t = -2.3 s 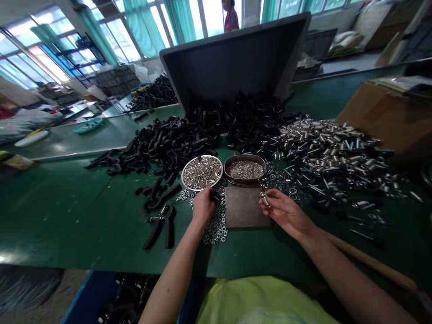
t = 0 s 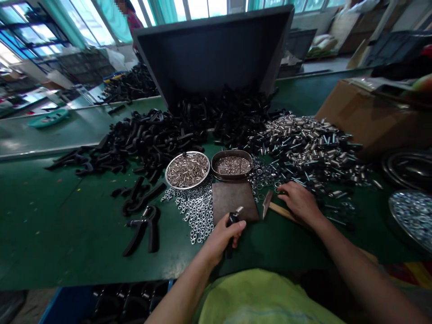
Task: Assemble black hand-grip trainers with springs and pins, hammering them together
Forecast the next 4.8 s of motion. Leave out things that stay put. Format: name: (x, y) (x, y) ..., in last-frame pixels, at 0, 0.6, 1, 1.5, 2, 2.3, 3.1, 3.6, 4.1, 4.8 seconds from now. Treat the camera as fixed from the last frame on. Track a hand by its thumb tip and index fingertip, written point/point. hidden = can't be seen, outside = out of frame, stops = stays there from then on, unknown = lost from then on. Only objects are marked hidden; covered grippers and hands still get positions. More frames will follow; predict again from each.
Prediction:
black slotted grip handle: (232, 225) (230, 227) (236, 229) (235, 220) (222, 223) (223, 222) (216, 213) (220, 209) (220, 207) (228, 211)
silver coil spring: (239, 210) (236, 205) (239, 205) (242, 204) (218, 198) (214, 199) (207, 196) (211, 194) (222, 197) hidden
adjusting screw with black knob: hidden hidden hidden hidden (266, 167) (229, 204) (222, 205) (225, 206) (225, 211) (232, 213)
left hand: (246, 222)/(241, 225) (235, 208)/(242, 217) (235, 204)/(244, 220) (239, 209)/(243, 218) (216, 199)/(225, 209) (216, 200)/(220, 207) (213, 201)/(215, 203) (217, 200)/(215, 199) (230, 214)/(219, 203) (236, 220)/(226, 203)
right hand: (278, 193)/(276, 194) (274, 187)/(275, 190) (240, 207)/(240, 209) (258, 178)/(253, 179) (265, 170)/(261, 167) (233, 206)/(226, 204) (224, 207)/(220, 200) (227, 199)/(225, 200) (210, 178)/(210, 181) (212, 179)/(210, 183)

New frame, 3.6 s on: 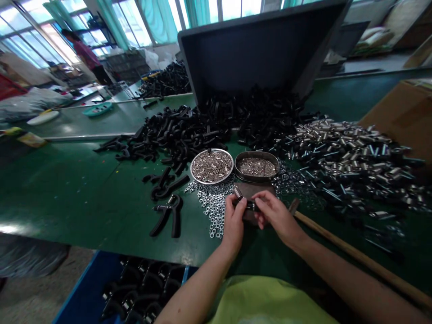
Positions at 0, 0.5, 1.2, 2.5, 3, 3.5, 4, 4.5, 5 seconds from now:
silver coil spring: (238, 193) (246, 197) hidden (255, 200) (252, 193) (241, 190) (243, 190) (250, 197) (257, 203)
adjusting screw with black knob: (252, 206) (249, 211) (254, 215) hidden hidden (232, 196) (235, 198) hidden hidden
left hand: (244, 200)/(241, 198) (254, 216)/(243, 203) (258, 223)/(248, 204) (258, 224)/(254, 200) (241, 193)/(243, 195) (229, 190)/(241, 198) (231, 192)/(242, 199) (261, 220)/(251, 196) (258, 227)/(248, 204)
right hand: (255, 199)/(252, 200) (235, 177)/(234, 179) (238, 178)/(234, 181) (249, 168)/(250, 170) (261, 165)/(259, 164) (256, 180)/(255, 178) (249, 196)/(249, 200) (261, 201)/(249, 204) (305, 223)/(304, 217)

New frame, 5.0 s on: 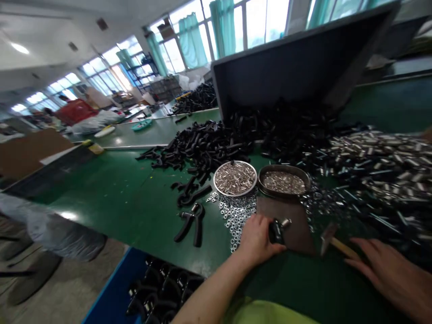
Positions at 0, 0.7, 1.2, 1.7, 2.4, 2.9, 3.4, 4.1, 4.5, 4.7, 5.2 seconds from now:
black slotted grip handle: (276, 233) (275, 233) (276, 233) (273, 226) (305, 260) (313, 243) (294, 252) (293, 253) (293, 268) (294, 272) (287, 263)
silver coil spring: (286, 223) (285, 224) (286, 223) (280, 214) (298, 225) (299, 218) (294, 218) (286, 226) (284, 229) (288, 235) (284, 229)
adjusting screw with black knob: hidden hidden hidden hidden hidden hidden (310, 243) (301, 246) hidden hidden hidden
wooden-handled hammer: (348, 251) (319, 233) (332, 235) (370, 264) (421, 296) stops
black hooked grip handle: (188, 187) (188, 187) (188, 187) (188, 187) (190, 185) (215, 204) (267, 225) (268, 232) (266, 238) (268, 243) (272, 236)
left hand: (286, 252)/(274, 223) (286, 249)/(275, 225) (286, 249)/(275, 225) (287, 236)/(269, 217) (196, 187)/(191, 186) (219, 200)/(218, 192) (304, 254)/(284, 227) (298, 253)/(275, 212) (296, 263)/(272, 216) (296, 270)/(276, 221) (291, 253)/(280, 217)
right hand: (350, 257)/(348, 249) (329, 245)/(310, 226) (330, 244)/(311, 224) (370, 273)/(362, 252) (297, 235)/(294, 234) (314, 224)/(303, 222) (299, 230)/(291, 231) (299, 228)/(286, 230) (283, 236)/(285, 243) (282, 238)/(284, 242) (282, 231)/(286, 235)

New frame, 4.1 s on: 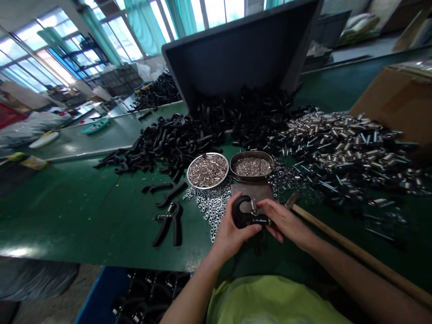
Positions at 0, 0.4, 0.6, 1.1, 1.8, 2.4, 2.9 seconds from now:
black slotted grip handle: (260, 227) (260, 240) (261, 243) (257, 237) (255, 226) stops
black hooked grip handle: (238, 214) (237, 220) (240, 224) (244, 217) (238, 222) stops
left hand: (260, 227)/(241, 195) (260, 235)/(239, 200) (260, 241)/(243, 203) (258, 228)/(248, 198) (209, 177)/(209, 178) (208, 175)/(209, 175) (232, 211)/(236, 211)
right hand: (261, 205)/(253, 209) (248, 215)/(252, 221) (249, 216)/(252, 220) (250, 211)/(255, 213) (214, 176)/(215, 176) (216, 176)/(216, 178) (230, 172)/(224, 170)

